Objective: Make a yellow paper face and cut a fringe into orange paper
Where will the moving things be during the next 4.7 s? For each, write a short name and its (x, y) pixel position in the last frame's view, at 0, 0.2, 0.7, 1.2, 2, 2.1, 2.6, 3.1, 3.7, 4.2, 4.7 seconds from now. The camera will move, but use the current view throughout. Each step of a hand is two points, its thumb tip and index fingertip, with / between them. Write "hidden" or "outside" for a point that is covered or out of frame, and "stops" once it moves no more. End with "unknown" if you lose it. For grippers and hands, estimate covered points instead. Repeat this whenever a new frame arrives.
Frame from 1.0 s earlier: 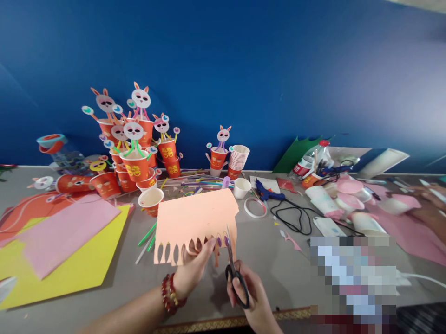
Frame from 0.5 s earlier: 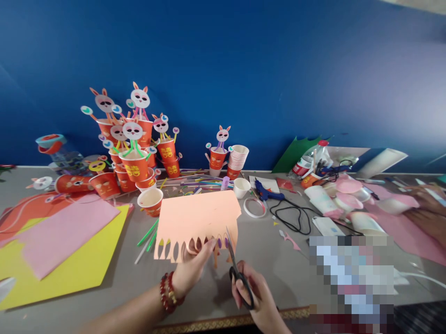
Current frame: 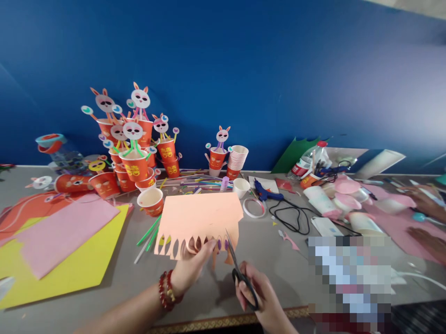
right hand: (242, 281)/(245, 295) (243, 280)/(245, 295) (248, 281)/(252, 291) (246, 276)/(255, 284) (237, 280)/(239, 283) (236, 279)/(239, 282) (234, 275)/(240, 280) (233, 275)/(240, 280) (234, 274)/(239, 280) (234, 274)/(241, 279) (233, 276)/(237, 281)

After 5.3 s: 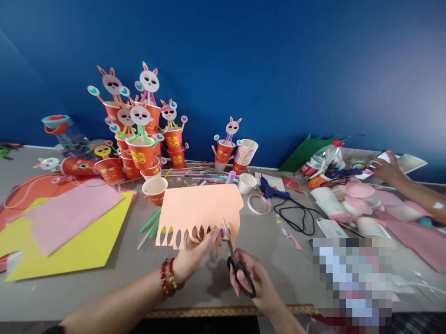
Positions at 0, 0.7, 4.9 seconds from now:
left hand: (218, 227)/(222, 234) (218, 228)/(223, 227) (225, 240)/(226, 238)
right hand: (237, 271)/(237, 273) (235, 272)/(229, 274) (235, 267)/(227, 267)

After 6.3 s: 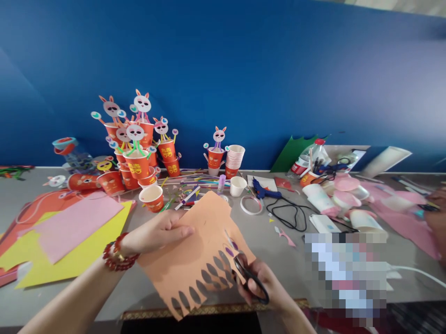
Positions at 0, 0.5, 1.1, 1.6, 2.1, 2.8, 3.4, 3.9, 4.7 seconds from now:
orange paper sheet with cutouts: (197, 250) (195, 252) (197, 250) (196, 244) (188, 235) (215, 242) (207, 231) stops
black-handled scissors: (241, 263) (238, 261) (237, 257) (234, 251) (230, 251) (255, 233) (279, 242) (269, 236) (213, 216)
small purple and orange paper ear cutout: hidden hidden hidden hidden hidden hidden (210, 237) (207, 234) (201, 228)
left hand: (193, 231)/(197, 231) (194, 232)/(196, 236) (195, 229)/(206, 226) (193, 226)/(201, 221) (188, 218)/(195, 212) (217, 222)/(215, 224) (210, 234)/(210, 237) (203, 229)/(203, 230) (199, 229)/(200, 228)
right hand: (249, 283)/(244, 283) (248, 280)/(243, 275) (242, 273)/(243, 272) (235, 263)/(240, 267) (231, 261)/(237, 269) (245, 243)/(252, 237) (272, 258)/(276, 249) (262, 246)/(267, 240) (206, 230)/(211, 223)

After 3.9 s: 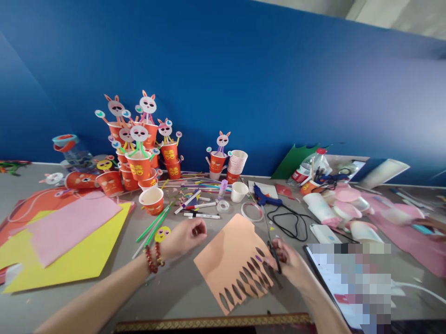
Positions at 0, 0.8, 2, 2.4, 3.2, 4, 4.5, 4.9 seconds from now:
black-handled scissors: (270, 246) (215, 222) (200, 236) (200, 238) (201, 238) (209, 232) (217, 230) (223, 225)
small purple and orange paper ear cutout: (208, 240) (202, 235) (192, 222) (191, 223) (191, 224) (197, 226) (206, 238) (205, 231)
left hand: (204, 235)/(204, 236) (200, 236)/(201, 234) (193, 218)/(191, 223) (192, 217)/(189, 223) (192, 217)/(189, 223) (197, 224)/(194, 229) (205, 239)/(203, 241) (204, 230)/(204, 235)
right hand: (264, 256)/(269, 249) (207, 237)/(212, 230) (196, 244)/(201, 250) (195, 245)/(202, 251) (196, 245)/(204, 250) (199, 241)/(209, 242) (204, 242)/(211, 235) (207, 233)/(215, 230)

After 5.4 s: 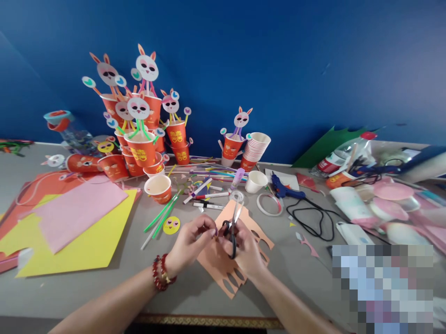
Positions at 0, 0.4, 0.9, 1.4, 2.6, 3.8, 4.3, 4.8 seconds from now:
black-handled scissors: (232, 227) (218, 238) (219, 238) (219, 238) (232, 228) (217, 239) stops
small purple and orange paper ear cutout: (216, 233) (207, 228) (206, 229) (206, 230) (218, 239) (203, 223) stops
left hand: (215, 227)/(215, 234) (209, 223)/(207, 230) (209, 226)/(206, 232) (209, 225)/(206, 231) (214, 241)/(216, 244) (205, 219)/(199, 228) stops
right hand: (216, 240)/(226, 235) (215, 250)/(224, 250) (213, 252)/(227, 251) (213, 253)/(226, 250) (217, 243)/(226, 234) (215, 251)/(223, 252) (215, 250)/(225, 251) (216, 247)/(226, 248)

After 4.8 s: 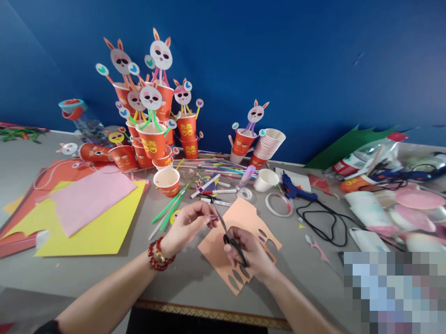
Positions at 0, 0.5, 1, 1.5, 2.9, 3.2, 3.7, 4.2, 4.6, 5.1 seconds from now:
orange paper sheet with cutouts: (238, 240) (238, 240) (240, 247) (257, 240) (245, 219) (238, 223) (233, 228) (229, 226) stops
black-handled scissors: (228, 235) (279, 206) (272, 218) (318, 238) (280, 267) (274, 269) (271, 270) (268, 268) stops
left hand: (212, 215)/(208, 222) (207, 212)/(207, 216) (222, 234)/(223, 227) (225, 230)/(227, 211) (225, 231)/(233, 254) (220, 240)/(232, 255) (218, 247)/(231, 262) (215, 247)/(229, 258) stops
right hand: (224, 244)/(234, 245) (265, 213)/(268, 213) (266, 228)/(272, 222) (295, 235)/(306, 229) (279, 276)/(270, 273) (275, 278)/(261, 275) (271, 283)/(257, 278) (267, 279)/(257, 280) (267, 278)/(260, 281) (265, 275)/(271, 290)

